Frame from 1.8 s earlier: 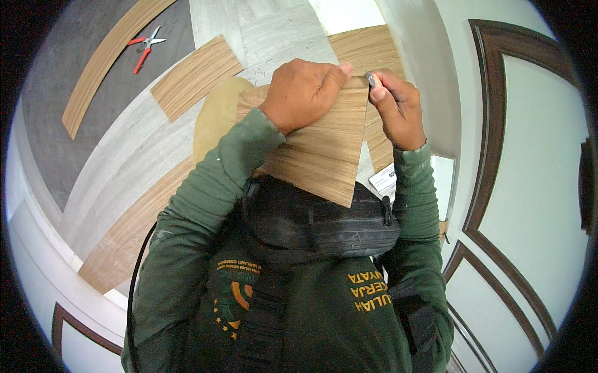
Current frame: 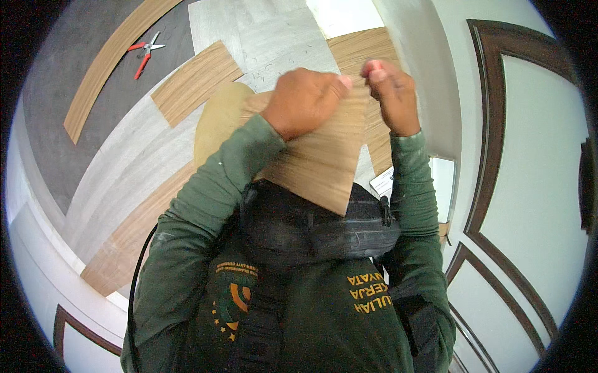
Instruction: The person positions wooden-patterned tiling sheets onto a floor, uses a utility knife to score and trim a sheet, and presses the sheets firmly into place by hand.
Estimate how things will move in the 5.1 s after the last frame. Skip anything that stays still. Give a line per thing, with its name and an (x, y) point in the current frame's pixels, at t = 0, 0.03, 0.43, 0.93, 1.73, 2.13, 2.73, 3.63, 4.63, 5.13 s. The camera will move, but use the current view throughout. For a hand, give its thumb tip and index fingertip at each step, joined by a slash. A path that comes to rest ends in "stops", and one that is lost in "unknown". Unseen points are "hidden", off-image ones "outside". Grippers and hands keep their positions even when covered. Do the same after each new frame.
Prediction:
short wood-patterned vinyl sheet: (310, 151) (308, 146) (308, 134) (309, 134) (306, 122) (308, 111) (283, 93) (338, 19) (347, 24) (344, 20)
red and black utility knife: (375, 71) (380, 73) (374, 100) (363, 85) (360, 83) (380, 93) (363, 133) hidden hidden hidden
left hand: (343, 79)/(329, 91) (339, 74)/(326, 89) (332, 62)/(319, 77) (334, 61)/(319, 79) (324, 51)/(313, 69) (323, 40)/(308, 60) (273, 63)/(259, 73) outside (345, 5)/outside (344, 12)/outside
right hand: (377, 68)/(367, 77) (384, 66)/(370, 77) (375, 104)/(365, 104) (363, 93)/(358, 90) (365, 66)/(351, 79) (395, 78)/(364, 81) (364, 119)/(363, 119) (361, 73)/(376, 69) stops

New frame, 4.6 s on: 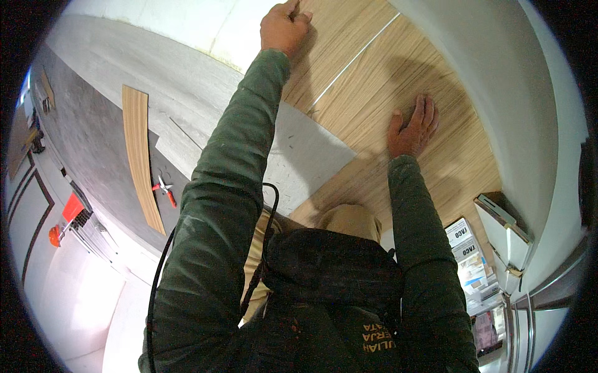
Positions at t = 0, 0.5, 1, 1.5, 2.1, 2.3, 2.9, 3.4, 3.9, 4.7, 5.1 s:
short wood-patterned vinyl sheet: (335, 42) (332, 34) (327, 27) (309, 35) (300, 47) (290, 55) (289, 56) (302, 59) (323, 56) (325, 40) (311, 48)
left hand: (305, 13)/outside (316, 21)/(297, 1) (328, 23)/outside (357, 3)/outside (351, 23)/outside (315, 56)/(292, 35) (315, 54)/(296, 31) (310, 52)/(293, 29) (306, 55)/(289, 31) (304, 57)/(288, 34) (309, 54)/(294, 32)

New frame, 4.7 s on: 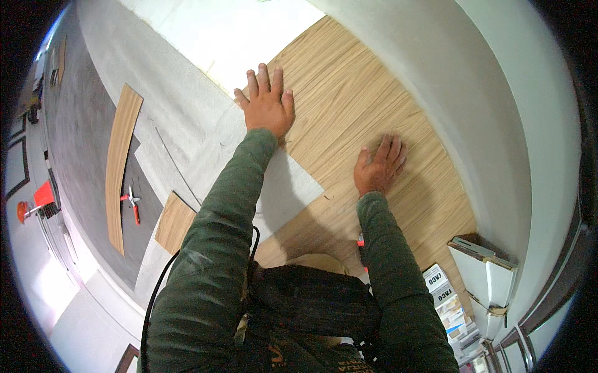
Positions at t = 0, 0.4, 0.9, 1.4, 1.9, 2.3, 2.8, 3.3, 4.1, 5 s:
short wood-patterned vinyl sheet: (306, 70) (293, 76) (281, 89) (288, 89) (281, 84) stops
left hand: (288, 92)/(277, 70) (292, 90)/(283, 68) (291, 89)/(285, 69) (290, 90)/(289, 68) (285, 131)/(287, 108) (291, 206)/(295, 185) (226, 158)/(200, 147) (254, 112)/(234, 92) (265, 111)/(248, 83) (310, 71)/(293, 49)

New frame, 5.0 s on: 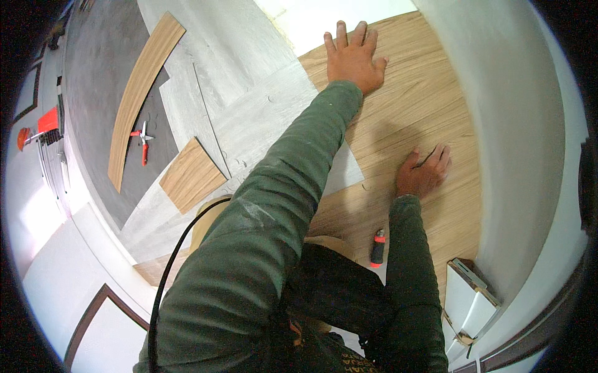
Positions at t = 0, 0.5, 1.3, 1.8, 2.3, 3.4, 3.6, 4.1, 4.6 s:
short wood-patterned vinyl sheet: (371, 58) (376, 55) (356, 53) (347, 51) (353, 50) (357, 31) (333, 17) (379, 55) (375, 56)
left hand: (383, 56)/(372, 27) (377, 57)/(372, 30) (383, 59)/(375, 29) (392, 61)/(382, 31) (405, 58)/(389, 29) outside (275, 23)/(274, 14) (363, 87)/(360, 81) (381, 92)/(386, 102)

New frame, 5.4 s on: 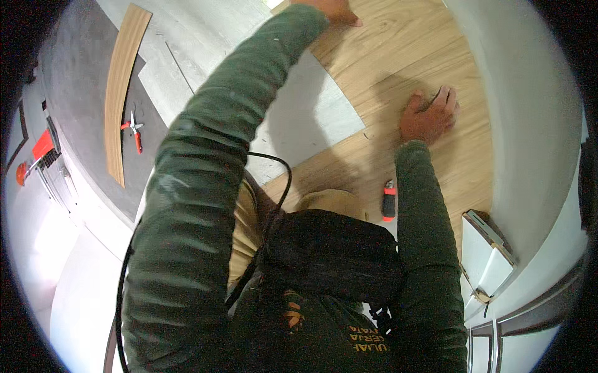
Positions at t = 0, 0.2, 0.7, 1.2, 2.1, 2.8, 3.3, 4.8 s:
short wood-patterned vinyl sheet: (360, 14) (357, 7) outside outside outside (355, 20) (360, 7) (358, 3)
left hand: (347, 16)/outside (357, 23)/outside (331, 6)/outside outside outside (377, 18)/outside (389, 10)/outside (407, 3)/outside

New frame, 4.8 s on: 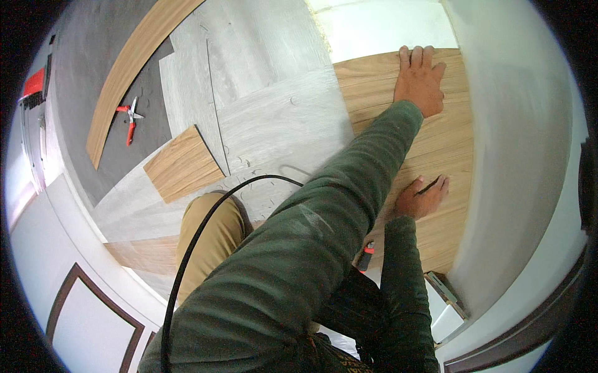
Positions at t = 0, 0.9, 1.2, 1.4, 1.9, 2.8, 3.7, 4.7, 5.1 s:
short wood-patterned vinyl sheet: (400, 79) (410, 90) (415, 91) (408, 94) (402, 81) (405, 78) (401, 75) (404, 74) (411, 74)
left hand: (442, 95)/(440, 64) (444, 80)/(435, 63) (449, 91)/(441, 68) (440, 94)/(436, 67) (441, 94)/(434, 49) (450, 88)/(435, 54) (448, 86)/(424, 42) (448, 86)/(427, 41) (457, 84)/(432, 42)

